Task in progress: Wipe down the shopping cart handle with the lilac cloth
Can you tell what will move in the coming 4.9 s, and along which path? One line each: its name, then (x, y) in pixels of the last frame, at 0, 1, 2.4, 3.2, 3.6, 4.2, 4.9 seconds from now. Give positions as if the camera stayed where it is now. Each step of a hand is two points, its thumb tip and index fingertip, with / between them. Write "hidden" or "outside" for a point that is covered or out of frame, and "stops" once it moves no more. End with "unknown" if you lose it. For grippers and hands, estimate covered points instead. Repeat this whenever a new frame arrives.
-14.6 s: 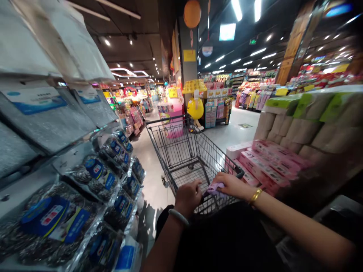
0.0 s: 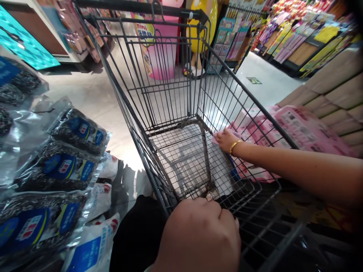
lilac cloth: (217, 138) (213, 124) (215, 105) (213, 91) (214, 124) (192, 149) (198, 154)
metal wire shopping cart: (187, 136) (182, 132) hidden hidden (184, 128) (185, 131) (182, 130)
left hand: (226, 219)/(225, 238) (223, 213)/(221, 225) unknown
right hand: (220, 143)/(220, 144) (214, 126)/(215, 127) (203, 109)/(204, 110) (203, 97)/(206, 97) (216, 128)/(215, 128) (197, 155)/(196, 150) (200, 168)/(197, 163)

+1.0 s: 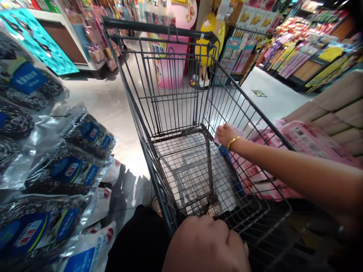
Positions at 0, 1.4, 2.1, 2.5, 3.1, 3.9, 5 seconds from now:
lilac cloth: (219, 136) (221, 117) (220, 103) (220, 135) (197, 159) (202, 165) hidden
metal wire shopping cart: (190, 144) hidden hidden (192, 140) (194, 143) (190, 142) (199, 144)
right hand: (220, 138)/(220, 138) (209, 120)/(210, 121) (209, 108)/(212, 108) (222, 140)/(221, 140) (202, 166)/(200, 161) (203, 180)/(200, 174) unknown

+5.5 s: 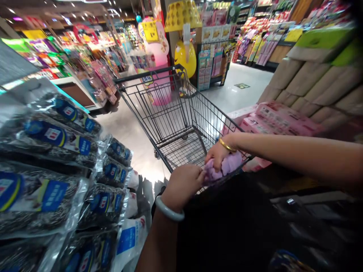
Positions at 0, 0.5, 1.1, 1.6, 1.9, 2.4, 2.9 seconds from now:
lilac cloth: (223, 166) (220, 170) (223, 173) (221, 173) (225, 180) (231, 181) (232, 170)
metal wire shopping cart: (181, 132) (195, 142) (197, 145) (195, 142) (196, 139) (198, 137) (196, 133)
left hand: (206, 171)/(201, 181) (215, 181)/(207, 184) (201, 183)/(195, 187) (198, 181)/(193, 185) (199, 181)/(193, 185) (231, 170)/(213, 178) (225, 169)/(207, 176)
right hand: (213, 169)/(210, 167) (225, 173)/(223, 169) (227, 179)/(221, 172) (224, 180)/(222, 170) (227, 182)/(225, 174) (237, 174)/(235, 167) (237, 169)/(237, 163)

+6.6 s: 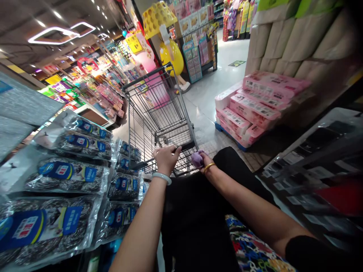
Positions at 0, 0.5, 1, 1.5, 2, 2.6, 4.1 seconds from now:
lilac cloth: (197, 159) (198, 150) (194, 148) (195, 149) (193, 154) (186, 152) (196, 150)
metal wire shopping cart: (160, 127) (162, 125) (159, 125) (157, 126) (162, 126) (170, 127) (174, 130)
left hand: (181, 147)/(177, 153) (184, 147)/(181, 145) (186, 147)/(183, 149) (183, 150)/(180, 152) (183, 159)/(178, 162) (183, 168)/(178, 173) (190, 156)/(189, 164)
right hand: (196, 152)/(198, 151) (196, 152)/(199, 147) (194, 150)/(194, 143) (194, 149)/(194, 144) (192, 154)/(191, 146) (190, 162)/(187, 153) (196, 159)/(194, 152)

